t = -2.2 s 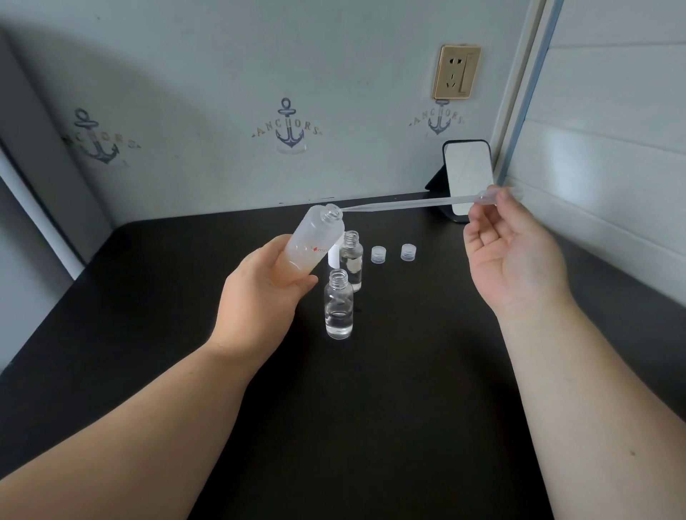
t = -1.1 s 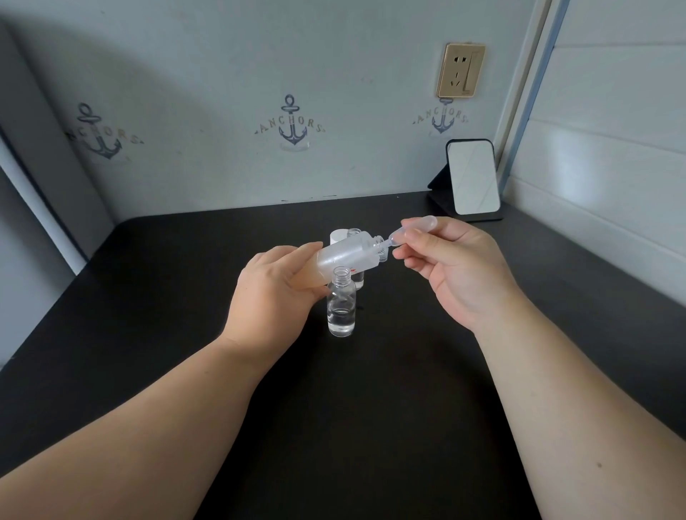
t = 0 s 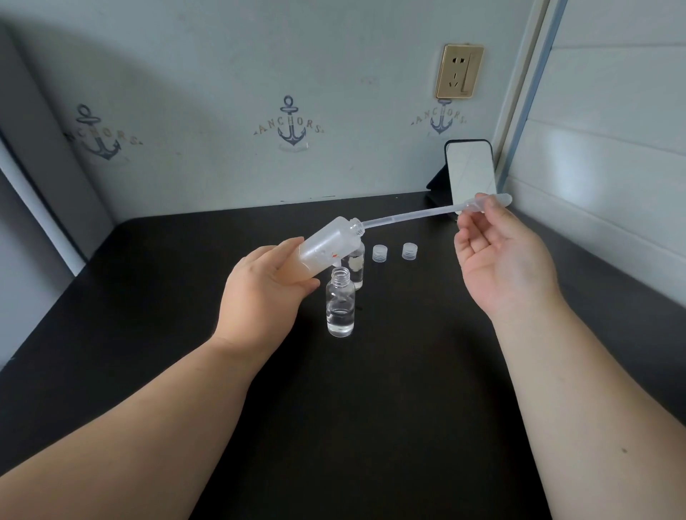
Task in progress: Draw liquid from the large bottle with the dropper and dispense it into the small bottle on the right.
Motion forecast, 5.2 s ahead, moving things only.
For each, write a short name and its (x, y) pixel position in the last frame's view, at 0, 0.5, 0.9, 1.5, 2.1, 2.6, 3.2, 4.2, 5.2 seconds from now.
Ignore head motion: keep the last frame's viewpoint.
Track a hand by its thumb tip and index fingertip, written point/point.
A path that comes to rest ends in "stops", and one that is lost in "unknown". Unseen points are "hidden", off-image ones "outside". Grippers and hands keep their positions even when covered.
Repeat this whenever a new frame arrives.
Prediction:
large frosted orange bottle: (318, 252) (308, 244) (295, 246) (295, 246) (295, 246) (295, 246) (295, 246) (295, 246) (310, 244)
clear plastic dropper: (424, 213) (435, 204) (435, 218) (431, 231) (431, 230) (431, 231) (431, 233) (439, 223) (434, 204)
left hand: (310, 279)/(298, 236) (309, 270)/(300, 239) (313, 267)/(289, 241) (280, 259)/(265, 230) (353, 314)/(340, 275) (349, 309)/(342, 290) (351, 311)/(347, 287) (289, 259)/(266, 225) (309, 274)/(308, 241)
right hand: (480, 202)/(472, 199) (495, 201)/(489, 202) (488, 203)/(482, 202) (480, 200)/(476, 201) (480, 198)/(478, 199) (478, 198)/(477, 200) (479, 203)/(479, 199) (482, 204)/(483, 203) (491, 198)/(488, 195)

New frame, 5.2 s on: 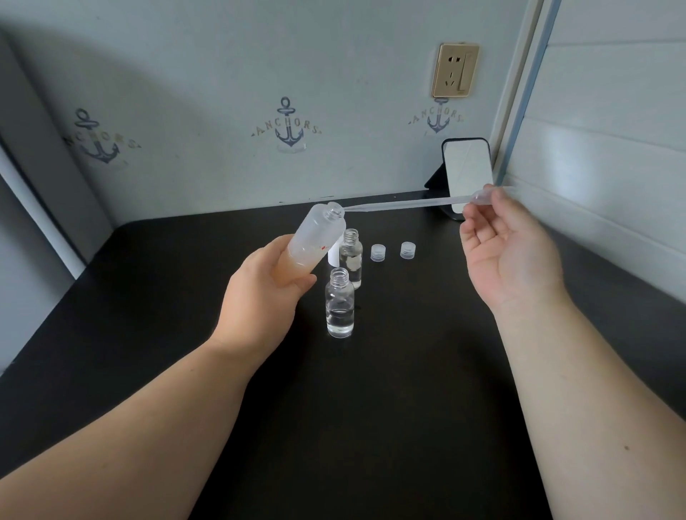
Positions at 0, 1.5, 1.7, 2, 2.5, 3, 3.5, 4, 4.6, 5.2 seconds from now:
large frosted orange bottle: (308, 244) (329, 258) (322, 257) (312, 249) (298, 239) (289, 245) stops
clear plastic dropper: (431, 203) (394, 232) (411, 221) (427, 209) (427, 202) (431, 216) (428, 227) stops
left hand: (307, 274)/(306, 241) (312, 283)/(304, 238) (309, 282)/(300, 237) (303, 275)/(287, 233) (303, 266)/(290, 238) (306, 264)/(282, 240) (265, 263)/(261, 233) (354, 313)/(339, 286) (347, 305)/(348, 280) (349, 305)/(347, 278)
right hand: (487, 196)/(484, 193) (438, 212)/(431, 213) (459, 204)/(454, 199) (478, 200)/(474, 198) (489, 199)/(481, 199) (480, 197)/(474, 197) (477, 194)/(471, 195) (480, 192)/(473, 191) (479, 194)/(475, 194) (477, 198)/(475, 199)

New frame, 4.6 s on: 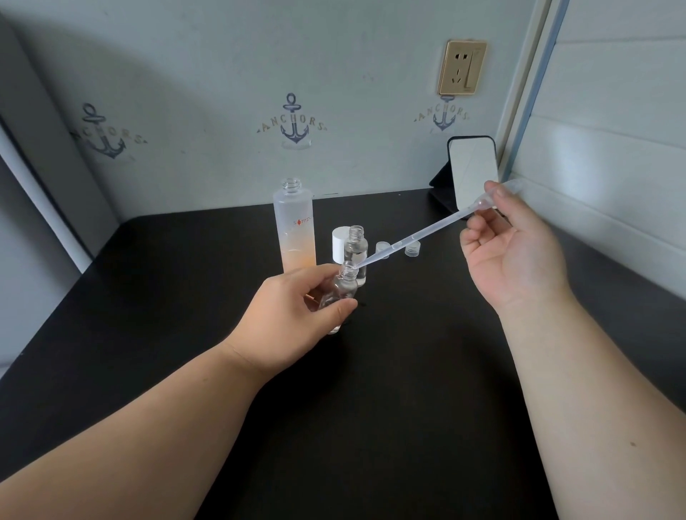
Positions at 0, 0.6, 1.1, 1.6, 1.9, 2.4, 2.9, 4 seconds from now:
large frosted orange bottle: (297, 242) (297, 242) (297, 242) (297, 242) (297, 242) (297, 240) (309, 237) (321, 253)
clear plastic dropper: (435, 226) (434, 229) (435, 230) (434, 224) (436, 224) (435, 222) (430, 206) (422, 216)
left hand: (352, 301)/(353, 277) (355, 301)/(353, 274) (356, 302)/(357, 279) (357, 316)/(346, 278) (321, 288)/(330, 259) (316, 264)/(291, 238) (317, 267)/(310, 240) (307, 279)/(306, 240)
right hand: (486, 191)/(481, 191) (484, 196)/(481, 196) (481, 199)/(482, 194) (486, 199)/(481, 198) (488, 200)/(483, 200) (486, 203)/(480, 202) (489, 197)/(478, 196) (473, 201)/(472, 198)

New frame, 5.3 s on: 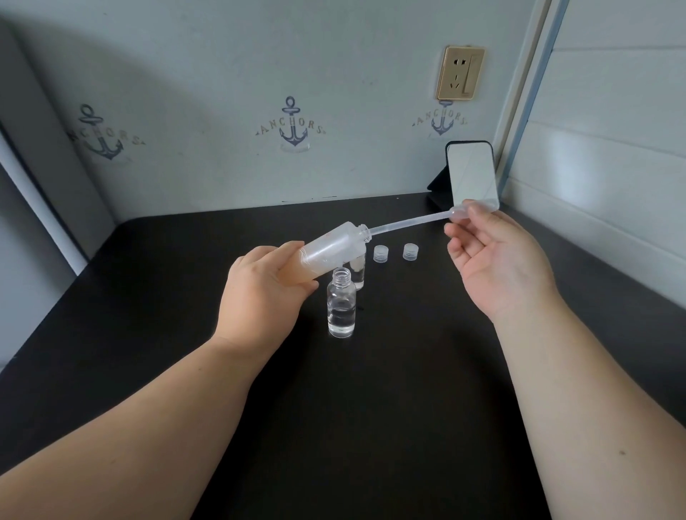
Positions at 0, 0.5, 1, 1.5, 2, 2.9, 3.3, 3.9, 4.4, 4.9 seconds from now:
large frosted orange bottle: (324, 255) (310, 245) (299, 243) stops
clear plastic dropper: (414, 222) (432, 209) (437, 218) (430, 229) (429, 232) (435, 231) (432, 232) (432, 235) (432, 234) (437, 221)
left hand: (310, 280)/(303, 241) (304, 272)/(298, 241) (314, 267)/(296, 251) (317, 267)/(289, 245) (298, 279)/(308, 258) (348, 308)/(348, 270) (349, 305)/(346, 268) (351, 306)/(347, 268) (351, 312)/(344, 277) (318, 271)/(314, 256)
right hand: (465, 212)/(462, 206) (484, 208)/(478, 206) (487, 206)/(482, 206) (482, 201)/(476, 200) (480, 201)/(474, 200) (484, 199)/(479, 196) (484, 199)/(479, 199) (481, 205)/(480, 202) (484, 204)/(482, 203) (487, 206)/(483, 205)

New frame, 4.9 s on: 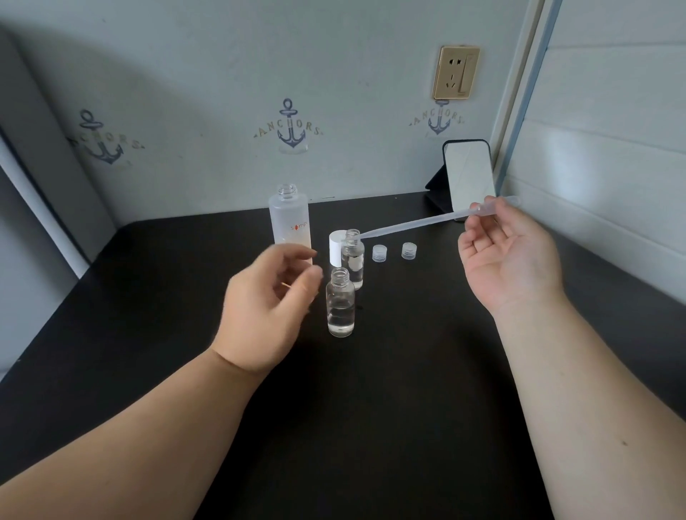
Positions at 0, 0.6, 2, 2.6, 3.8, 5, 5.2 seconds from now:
large frosted orange bottle: (292, 231) (293, 247) (330, 259) (334, 259) (308, 247) (290, 246) (290, 246)
clear plastic dropper: (434, 220) (422, 205) (390, 237) (383, 242) (429, 212) (427, 228) (428, 229)
left hand: (316, 271)/(313, 256) (311, 267)/(296, 246) (316, 282)/(308, 240) (316, 281)/(313, 242) (301, 272)/(290, 237) (285, 255)/(270, 232) (285, 260)/(286, 247)
right hand: (483, 204)/(479, 203) (479, 202)/(472, 203) (428, 224)/(425, 216) (415, 230)/(409, 230) (481, 205)/(473, 206) (479, 197)/(470, 193) (480, 197)/(471, 192)

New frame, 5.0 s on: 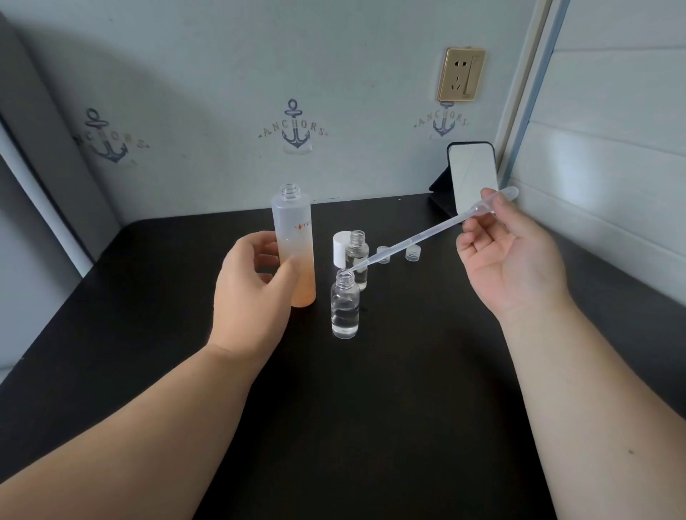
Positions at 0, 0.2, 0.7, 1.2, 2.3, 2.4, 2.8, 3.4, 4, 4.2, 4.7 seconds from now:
large frosted orange bottle: (295, 248) (295, 248) (295, 248) (295, 248) (295, 248) (295, 248) (295, 248) (308, 244) (316, 247) (320, 252) (337, 260)
clear plastic dropper: (433, 231) (434, 231) (436, 230) (434, 234) (434, 230) (434, 229) (436, 229) (430, 202) (440, 209) (436, 216) (395, 241)
left hand: (291, 256)/(275, 233) (290, 261)/(292, 248) (354, 307)/(342, 286) (358, 306)/(350, 279) (357, 308)/(341, 286) (359, 302)/(342, 281) (294, 258)/(266, 225) (318, 273)/(307, 244) (313, 277)/(312, 241) (307, 280)/(308, 245) (316, 280)/(315, 245)
right hand: (485, 200)/(476, 196) (487, 199)/(478, 194) (488, 197)/(480, 192) (484, 200)/(482, 202) (486, 202)/(479, 201) (486, 203)/(478, 202) (491, 206)/(483, 207) (494, 200)/(486, 201) (494, 200)/(491, 199) (489, 204)/(492, 203) (431, 231)/(426, 229)

